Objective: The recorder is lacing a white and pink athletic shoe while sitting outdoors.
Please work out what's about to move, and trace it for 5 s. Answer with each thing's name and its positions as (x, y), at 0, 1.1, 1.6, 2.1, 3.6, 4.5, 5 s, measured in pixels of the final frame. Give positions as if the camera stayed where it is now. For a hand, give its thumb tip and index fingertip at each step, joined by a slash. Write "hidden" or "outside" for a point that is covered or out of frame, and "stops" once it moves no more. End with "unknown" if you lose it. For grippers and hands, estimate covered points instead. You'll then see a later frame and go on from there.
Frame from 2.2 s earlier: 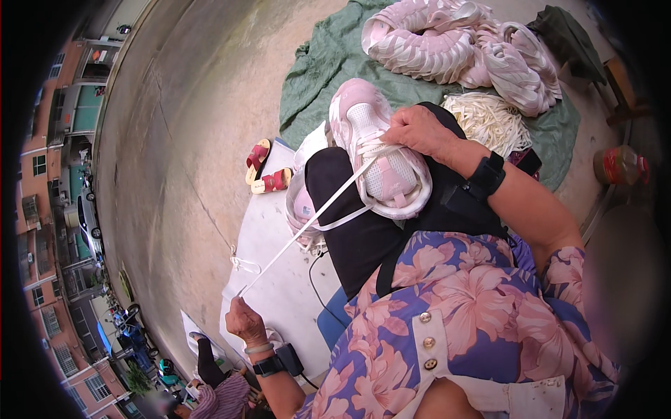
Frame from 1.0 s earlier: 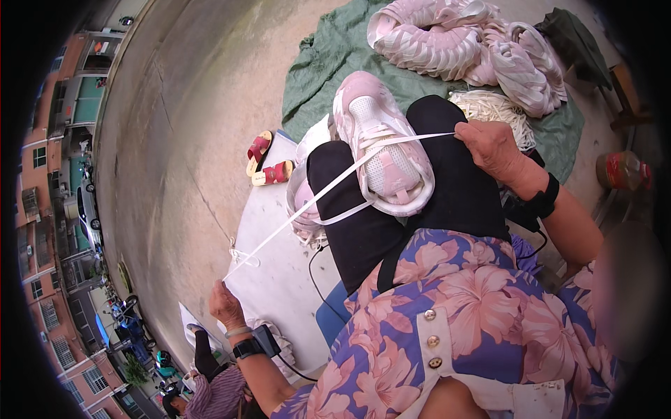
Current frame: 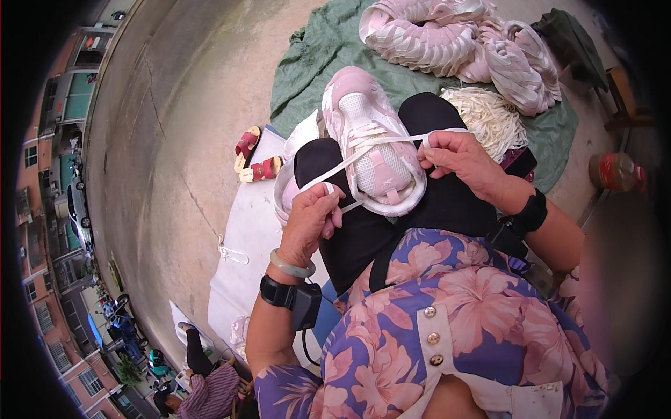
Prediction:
left hand: (334, 192)/(341, 199) (340, 154)/(346, 157) (340, 148)/(348, 157) (346, 145)/(350, 155) (355, 169)/(352, 154) (335, 155)/(344, 152) (351, 165)/(352, 149)
right hand: (428, 149)/(423, 157) (404, 142)/(405, 134) (407, 146)/(419, 139) (408, 165)/(421, 145) (497, 164)/(499, 163) (435, 177)/(429, 160) (528, 162)/(530, 155)

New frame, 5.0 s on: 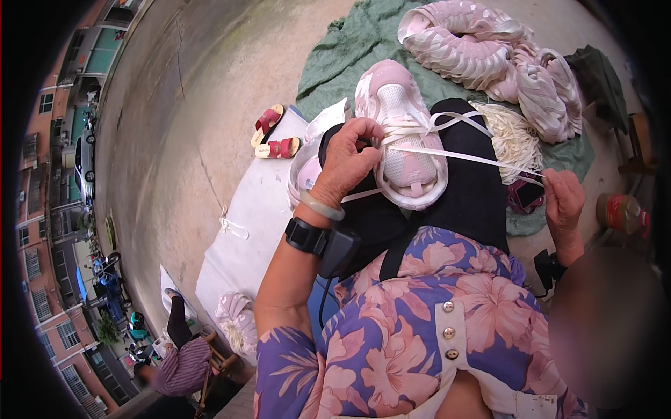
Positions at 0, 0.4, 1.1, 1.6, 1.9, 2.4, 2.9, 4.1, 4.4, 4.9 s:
left hand: (378, 152)/(382, 136) (486, 195)/(489, 201) (314, 149)/(311, 144) (417, 182)/(419, 183) (394, 165)/(391, 164) (385, 165)/(384, 157) (394, 158)/(394, 149) (379, 167)/(378, 157) (373, 165)/(367, 163) (378, 178)/(378, 175)
right hand: (543, 179)/(547, 172) (490, 212)/(495, 200) (448, 166)/(453, 167) (422, 191)/(435, 185) (422, 172)/(425, 160) (420, 163)/(416, 144) (422, 156)/(416, 140) (511, 147)/(512, 143) (450, 151)/(441, 135) (419, 155)/(414, 147)

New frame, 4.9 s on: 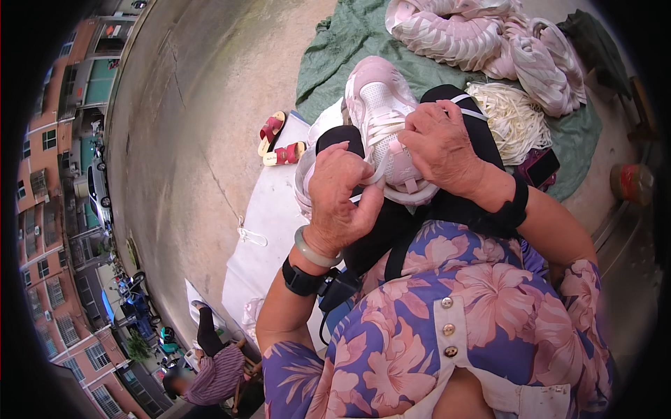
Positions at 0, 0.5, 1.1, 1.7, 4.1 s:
left hand: (371, 180)/(369, 178) (387, 160)/(391, 140) (343, 122)/(370, 136) (410, 142)/(409, 136) (378, 138)/(397, 144)
right hand: (414, 149)/(408, 141) (456, 130)/(456, 127) (418, 148)/(425, 130) (424, 138)/(428, 132) unknown

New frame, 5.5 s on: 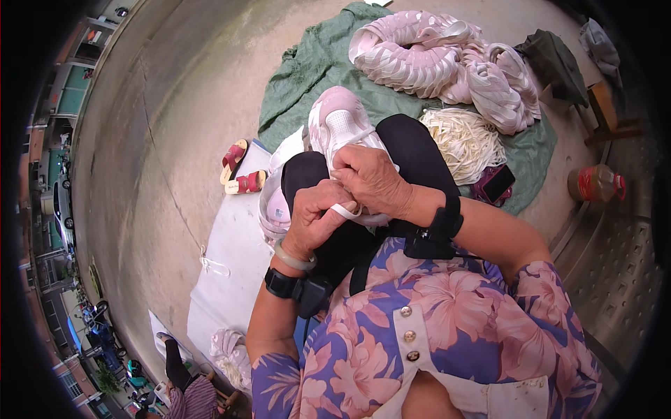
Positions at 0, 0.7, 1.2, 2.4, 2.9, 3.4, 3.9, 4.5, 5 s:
white and pink athletic shoe: (349, 154) (352, 160) (365, 150) (359, 156) (356, 155) (356, 155) (354, 158) stops
flat white shoelace: (351, 145) (363, 158) (390, 143) (364, 153) (355, 153) (352, 154) (347, 156) (352, 148) (344, 147)
left hand: (353, 209)/(353, 210) (352, 203)/(356, 203) (350, 165)/(356, 182) (348, 185)/(348, 200) (315, 136)/(339, 148) (301, 132)/(330, 139) (295, 132)/(328, 141) (354, 113)/(351, 136) (342, 93)/(342, 100)
right hand: (334, 174)/(340, 170) outside unknown

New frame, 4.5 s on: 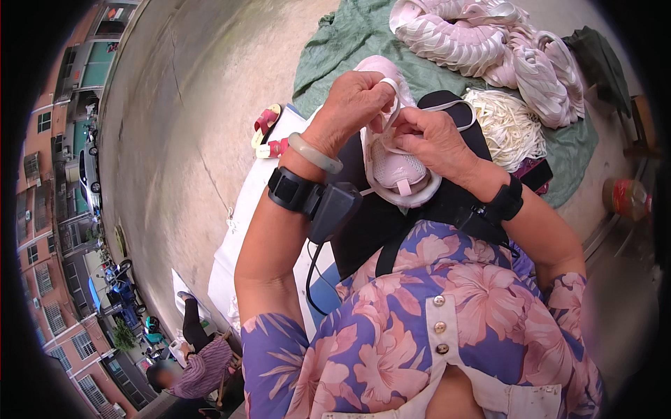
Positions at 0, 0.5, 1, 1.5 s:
left hand: (393, 83)/(389, 108) (381, 61)/(381, 68) (376, 169)/(375, 159) (384, 151)/(378, 149)

